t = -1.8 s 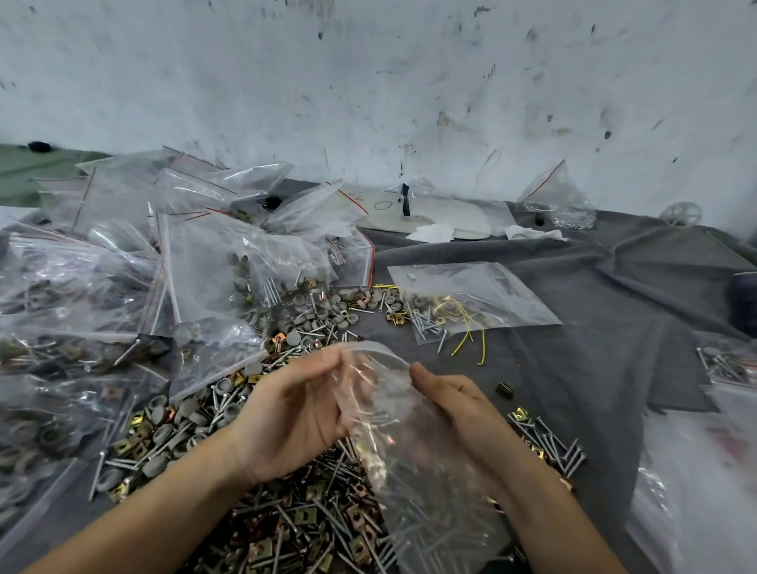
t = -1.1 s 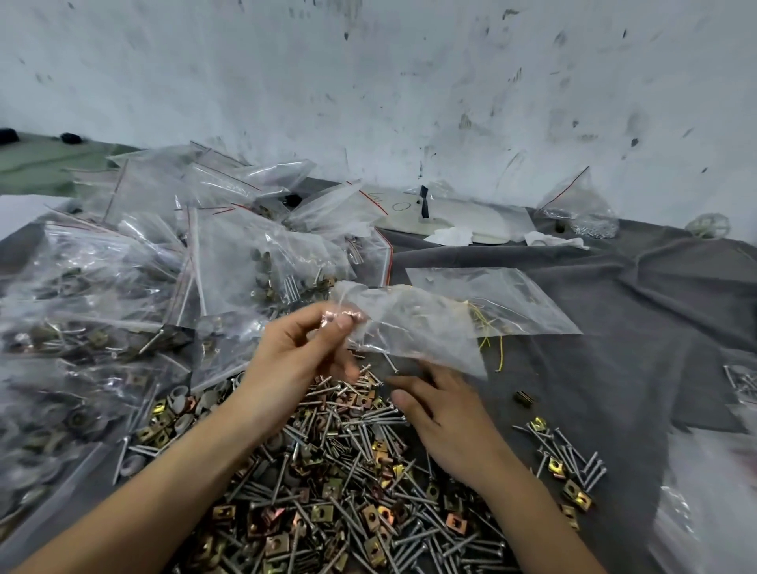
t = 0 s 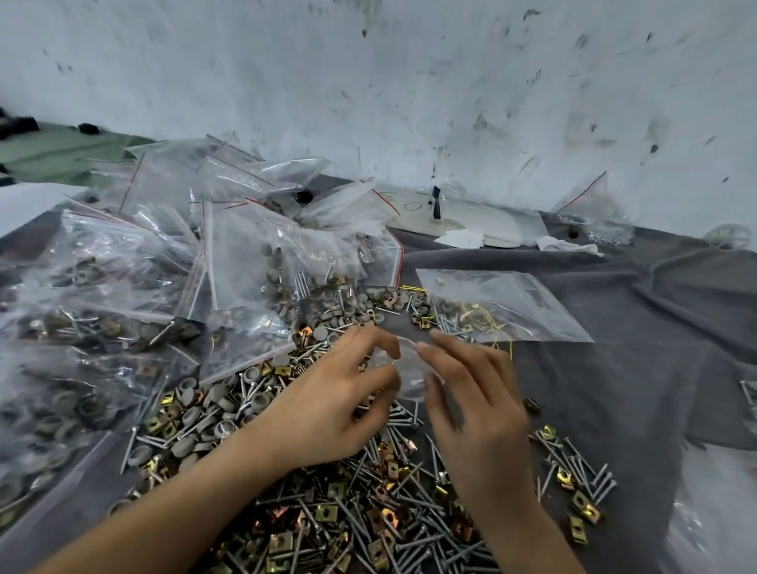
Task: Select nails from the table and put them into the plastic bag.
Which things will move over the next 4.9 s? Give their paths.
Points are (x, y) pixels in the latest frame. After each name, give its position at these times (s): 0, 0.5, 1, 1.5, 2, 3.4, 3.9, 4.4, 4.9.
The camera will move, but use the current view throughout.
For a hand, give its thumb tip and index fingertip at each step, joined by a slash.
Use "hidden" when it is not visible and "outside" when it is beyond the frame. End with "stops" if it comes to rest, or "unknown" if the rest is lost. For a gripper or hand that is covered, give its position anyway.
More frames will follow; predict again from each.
small clear zip bag: (402, 369) (390, 323) (419, 361) (408, 327) (396, 319) (428, 361) (428, 358) (426, 358) (441, 374)
left hand: (392, 386)/(388, 386) (349, 323)/(358, 320) (399, 380)/(400, 375) (374, 346)/(377, 342) (353, 329)/(365, 325) (406, 375)/(409, 377) (404, 374)/(409, 372) (407, 382)/(414, 371) (410, 391)/(421, 380)
right hand: (433, 367)/(427, 341) (404, 409)/(393, 386) (465, 370)/(480, 356) (422, 374)/(426, 371) (413, 401)/(412, 403) (424, 411)/(425, 397) (420, 407)/(408, 376) (446, 380)/(444, 375) (498, 359)/(483, 339)

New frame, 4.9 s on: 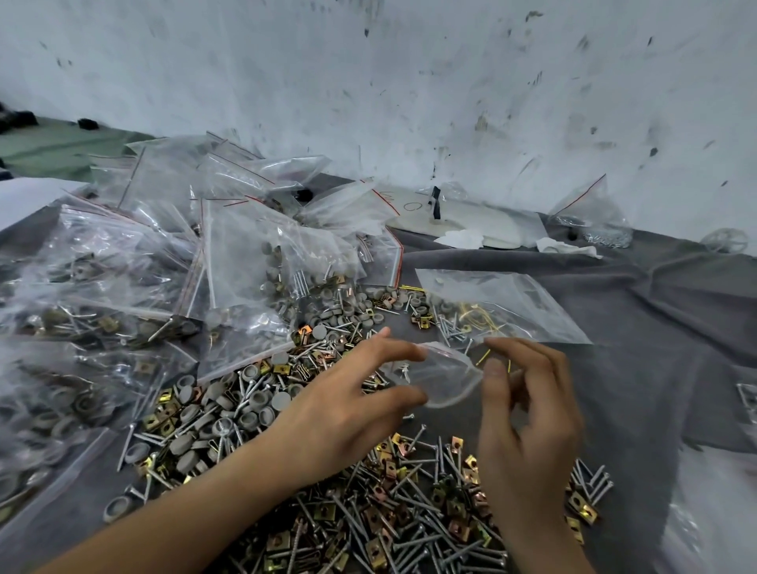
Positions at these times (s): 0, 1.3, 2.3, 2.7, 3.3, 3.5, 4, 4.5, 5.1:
small clear zip bag: (440, 374) (423, 358) (418, 346) (424, 350) (414, 341) (413, 342) (420, 346) (426, 338) (427, 342)
left hand: (409, 390)/(421, 379) (406, 373)/(414, 366) (383, 354)/(394, 348) (394, 364)/(402, 355) (383, 348)/(388, 342) (372, 343)/(381, 338) (379, 347)/(390, 337) (403, 386)/(410, 367) (408, 385)/(411, 365)
right hand: (498, 359)/(483, 339) (437, 387)/(427, 387) (387, 410)/(385, 405) (449, 381)/(424, 377) (422, 388)/(412, 385) (385, 427)/(389, 420) (390, 407)/(393, 396) (420, 384)/(419, 374) (429, 385)/(422, 374)

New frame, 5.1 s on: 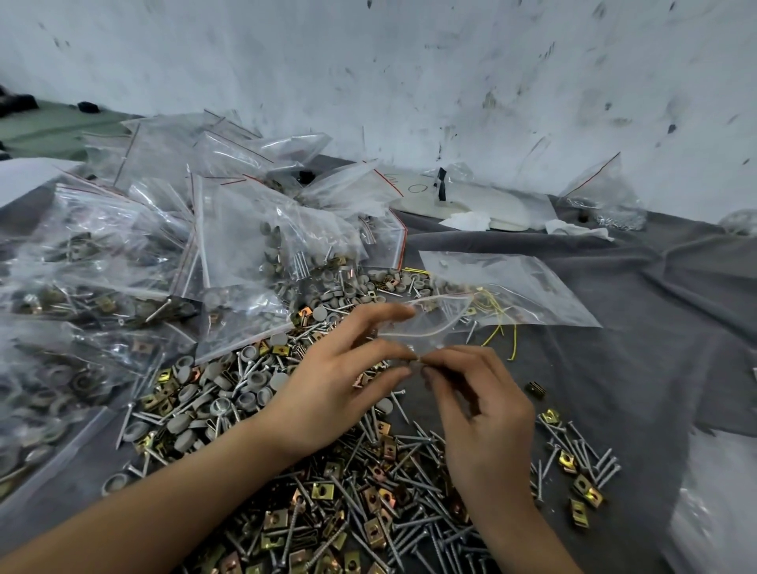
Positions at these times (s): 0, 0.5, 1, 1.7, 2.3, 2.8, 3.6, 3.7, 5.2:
small clear zip bag: (428, 321) (426, 346) (432, 346) (411, 324) (415, 329) (417, 329) (432, 345) (423, 334) (422, 333)
left hand: (408, 365)/(412, 345) (412, 367)/(416, 360) (411, 363)/(417, 355) (369, 321)/(383, 316) (376, 324)/(387, 318) (379, 327)/(388, 313) (399, 355)/(409, 350) (385, 341)/(394, 333) (390, 338)/(395, 335)
right hand: (430, 365)/(422, 354) (458, 355)/(449, 335) (463, 350)/(469, 319) (448, 435)/(434, 420) (468, 387)/(457, 379) (443, 424)/(458, 417) (460, 347)/(461, 339) (473, 347)/(472, 339) (437, 353)/(434, 319)

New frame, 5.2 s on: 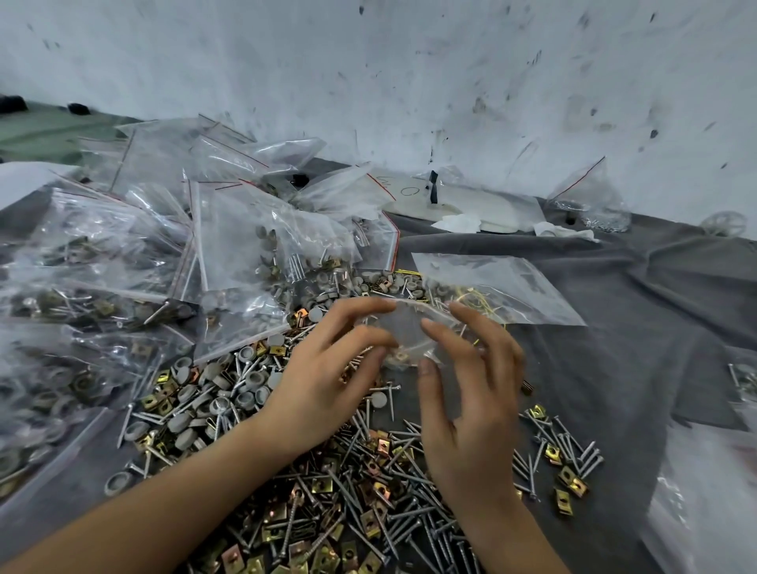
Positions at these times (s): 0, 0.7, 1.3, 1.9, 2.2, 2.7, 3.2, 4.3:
small clear zip bag: (414, 333) (396, 323) (402, 312) (415, 313) (415, 313) (424, 348) (437, 330) (416, 348)
brass square clip nut: hidden hidden (393, 363) (409, 363) (404, 362) hidden hidden hidden
left hand: (384, 338)/(389, 335) (357, 319)/(369, 313) (382, 346)/(407, 306) (402, 366)/(412, 340) (400, 366)/(401, 346) (412, 390)/(415, 372) (406, 368)/(410, 338) (391, 350)/(400, 334)
right hand: (428, 351)/(425, 319) (369, 436)/(372, 423) (404, 379)/(399, 367) (422, 363)/(419, 353) (433, 353)/(432, 344) (458, 341)/(452, 331) (401, 368)/(412, 349) (446, 351)/(440, 333)

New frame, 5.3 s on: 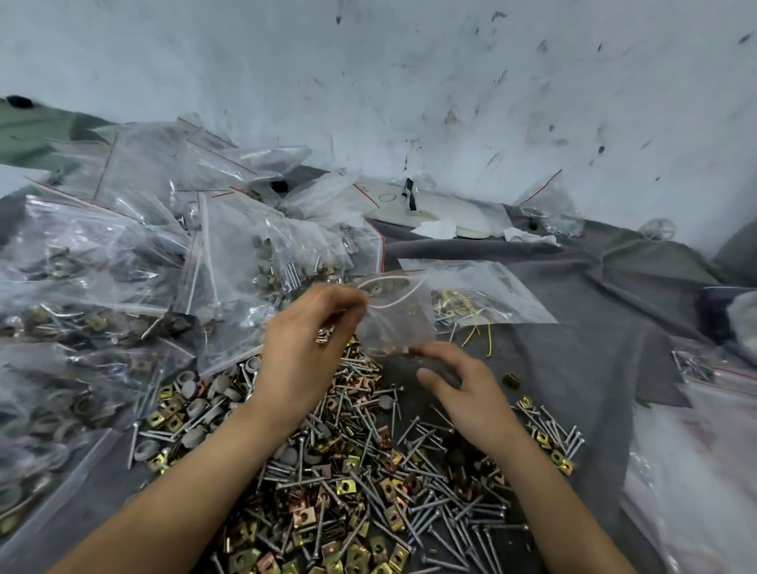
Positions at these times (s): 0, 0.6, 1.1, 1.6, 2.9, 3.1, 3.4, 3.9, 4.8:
small clear zip bag: (395, 314) (402, 325) (406, 327) (411, 345) (395, 310) (395, 330) stops
grey plastic cap: hidden hidden hidden hidden (335, 387) (405, 286) hidden hidden hidden
left hand: (367, 306)/(366, 290) (370, 309)/(371, 299) (370, 312)/(373, 304) (380, 323)/(386, 316) (351, 297)/(358, 292) (352, 302)/(363, 296) stops
right hand: (414, 369)/(406, 346) (386, 389)/(383, 377) (370, 396)/(379, 394) (420, 306)/(419, 294) (328, 390)/(324, 379) (395, 287)/(397, 275) (391, 305)/(397, 297) (316, 415)/(325, 394) (401, 297)/(405, 288)

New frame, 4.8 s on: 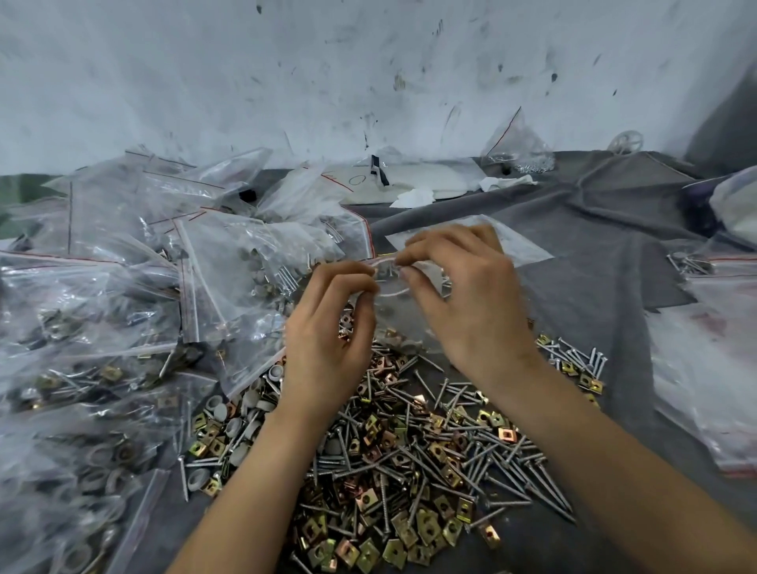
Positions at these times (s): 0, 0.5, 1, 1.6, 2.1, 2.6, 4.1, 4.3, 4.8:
left hand: (362, 286)/(366, 279) (337, 276)/(344, 272) (331, 276)/(338, 272) (347, 283)/(357, 279) (333, 277)/(343, 273) (341, 277)/(349, 274) stops
right hand: (403, 268)/(404, 258) (330, 405)/(324, 398) (327, 414)/(320, 382) (385, 271)/(387, 259) (348, 380)/(343, 374) (332, 400)/(322, 376) (331, 419)/(333, 411) (323, 430)/(325, 410) (337, 401)/(336, 393)

